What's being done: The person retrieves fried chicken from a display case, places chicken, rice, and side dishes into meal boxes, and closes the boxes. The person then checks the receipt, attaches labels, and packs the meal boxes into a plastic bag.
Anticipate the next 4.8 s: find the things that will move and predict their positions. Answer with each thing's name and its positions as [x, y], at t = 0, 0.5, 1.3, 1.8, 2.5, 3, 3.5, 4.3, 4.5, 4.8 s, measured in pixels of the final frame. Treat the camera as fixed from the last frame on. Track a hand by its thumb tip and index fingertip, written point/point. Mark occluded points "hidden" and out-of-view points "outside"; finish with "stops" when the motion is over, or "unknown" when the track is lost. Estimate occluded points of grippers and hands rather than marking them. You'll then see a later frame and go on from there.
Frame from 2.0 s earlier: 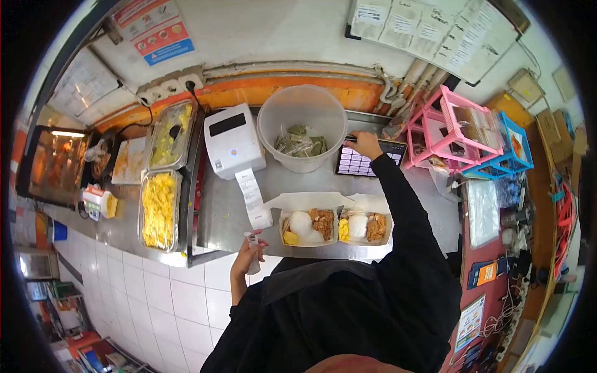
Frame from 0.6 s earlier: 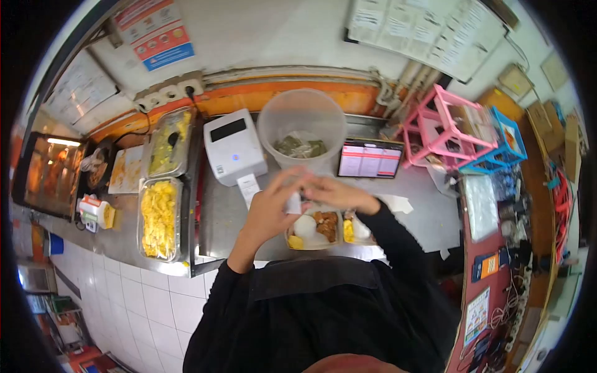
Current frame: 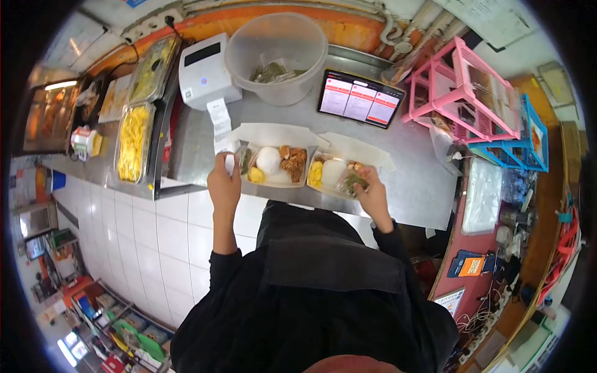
red cardboard meal box: [276, 164] [276, 164] [276, 164] [324, 168] [334, 166] stops
red cardboard meal box: [336, 175] [336, 175] [336, 175] [376, 176] [394, 179] stops
printed paper receipt: [229, 164] [233, 157] [236, 148] [287, 159] [421, 224] [417, 320] hidden hidden hidden outside
green sauce packet: [244, 159] [257, 159] [271, 160] [271, 160] hidden hidden hidden hidden hidden hidden
green sauce packet: [353, 182] [322, 155] [384, 166] stops
left hand: [237, 160]/[234, 157] [259, 146]/[263, 142] [251, 148]/[245, 144] [297, 157]/[296, 164] [421, 231]/[431, 223] [420, 322]/[422, 318] [384, 366]/[388, 363] outside outside outside
right hand: [356, 181]/[356, 176] [325, 160]/[324, 159] [379, 180]/[385, 174] [405, 183]/[408, 177] [366, 326]/[353, 324] [391, 358]/[387, 359] outside outside outside outside

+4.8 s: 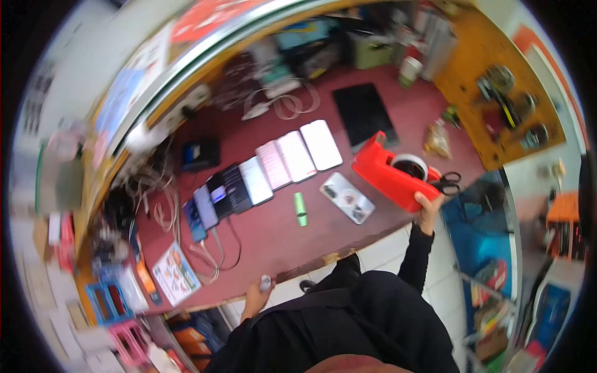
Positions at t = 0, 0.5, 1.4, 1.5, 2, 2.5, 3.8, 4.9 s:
printed paper receipt: [265, 283] [185, 354] [164, 342] [162, 341] [159, 333] [161, 358] outside outside
red tape dispenser with scissors: [396, 175] [190, 322] [154, 329] stops
left hand: [275, 285]/[271, 278] [185, 362]/[175, 349] [156, 337]/[159, 341] [154, 337]/[157, 342] [153, 330]/[154, 334] [157, 359]/[157, 357] outside outside
right hand: [416, 194]/[429, 173] [190, 321]/[182, 300] [141, 327]/[142, 325] [141, 327]/[142, 325] [139, 330]/[136, 327] [142, 335]/[140, 334] outside outside

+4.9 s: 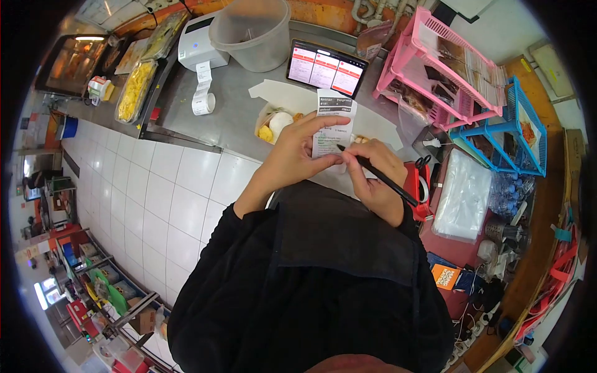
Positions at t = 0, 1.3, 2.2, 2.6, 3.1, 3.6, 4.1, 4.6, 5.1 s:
printed paper receipt: [333, 126] [214, 132] [243, 113] [292, 112] [301, 65] [321, 102] stops
black pen: [377, 174] [293, 150] [224, 160] [289, 170] [462, 168] hidden hidden hidden hidden
left hand: [338, 156]/[347, 121] [218, 151]/[207, 139] [213, 154]/[201, 114] [268, 150]/[269, 106] [314, 90]/[323, 70] [300, 68]/[297, 66] [125, 132]/[119, 126] [98, 106]/[101, 108] [108, 98]/[106, 101]
right hand: [347, 156]/[351, 152] [289, 135]/[292, 122] [208, 149]/[204, 143] [269, 154]/[267, 149] [452, 168]/[454, 171] [433, 170]/[436, 168] [355, 119]/[362, 128] [190, 98]/[182, 93] [162, 121]/[159, 114]

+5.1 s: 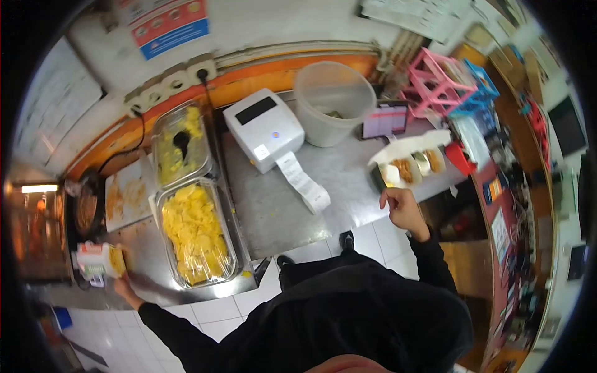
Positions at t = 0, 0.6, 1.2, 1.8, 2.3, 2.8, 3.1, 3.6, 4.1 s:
red cardboard meal box: [396, 173] [396, 173] [396, 173] [396, 172] [397, 186] [392, 190] stops
small white, orange and green noodle box: [103, 260] [145, 303] [325, 196] [345, 163] stops
left hand: [123, 268]/[120, 274] [171, 326]/[170, 323] [332, 229]/[328, 224] [392, 157]/[381, 146] [398, 178]/[389, 169] [384, 200]/[387, 184] [394, 199]/[389, 186] [389, 206]/[383, 193] [391, 197]/[376, 188]
right hand: [396, 208]/[385, 206] [446, 199]/[439, 196] [440, 158]/[439, 146] [418, 149]/[416, 142] [410, 155]/[405, 157] [422, 177]/[416, 170] [420, 180]/[416, 169] [419, 182]/[416, 171] [413, 180]/[410, 165]

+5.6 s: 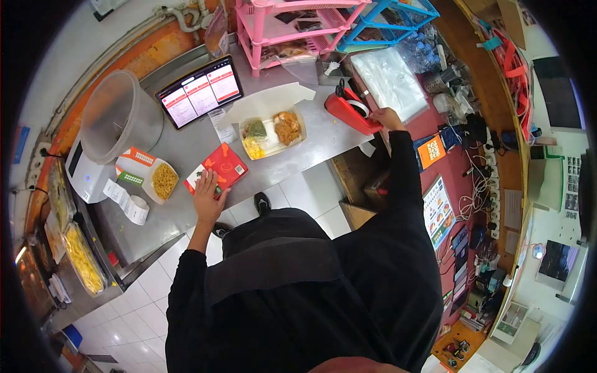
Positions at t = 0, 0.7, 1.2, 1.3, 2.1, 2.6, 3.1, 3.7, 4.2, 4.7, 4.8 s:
red cardboard meal box: [216, 172] [213, 172] [211, 172] [211, 172] [198, 151] stops
left hand: [228, 189]/[215, 171] [218, 194]/[213, 178] [214, 196]/[215, 182] [215, 197]/[214, 182] [243, 115]/[234, 103] [251, 103]/[244, 104] [261, 147]/[256, 129] [251, 155]/[247, 143] [270, 165]/[264, 127] stops
right hand: [374, 113]/[374, 115] [300, 162]/[294, 151] [222, 190]/[232, 188] [223, 190]/[231, 189] [298, 97]/[297, 83] [286, 96]/[285, 90] [303, 127]/[299, 113] [303, 131]/[299, 118] [306, 142]/[285, 124] [301, 149]/[281, 128] [299, 156]/[283, 131]

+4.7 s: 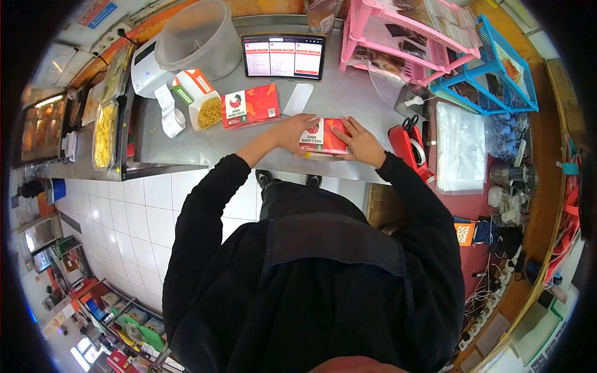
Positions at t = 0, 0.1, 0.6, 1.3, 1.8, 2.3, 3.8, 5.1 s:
red cardboard meal box: [326, 137] [326, 138] [332, 136] [332, 135] [329, 134] [327, 133] [303, 118] [303, 118]
small white, orange and green noodle box: [200, 100] [200, 100] [200, 100] [200, 100] [200, 100] [200, 100] [196, 111] [205, 143]
left hand: [304, 154]/[319, 119] [306, 157]/[319, 121] [329, 157]/[334, 132] [332, 156]/[330, 143] [325, 156]/[328, 136] [326, 154]/[333, 142] [172, 114]/[170, 98] [184, 149]/[192, 149]
right hand: [341, 157]/[333, 127] [335, 162]/[333, 131] [434, 163]/[438, 164] [429, 187]/[426, 190] [337, 157]/[346, 149] [330, 156]/[341, 158] [183, 100]/[191, 86] [197, 148]/[205, 148]

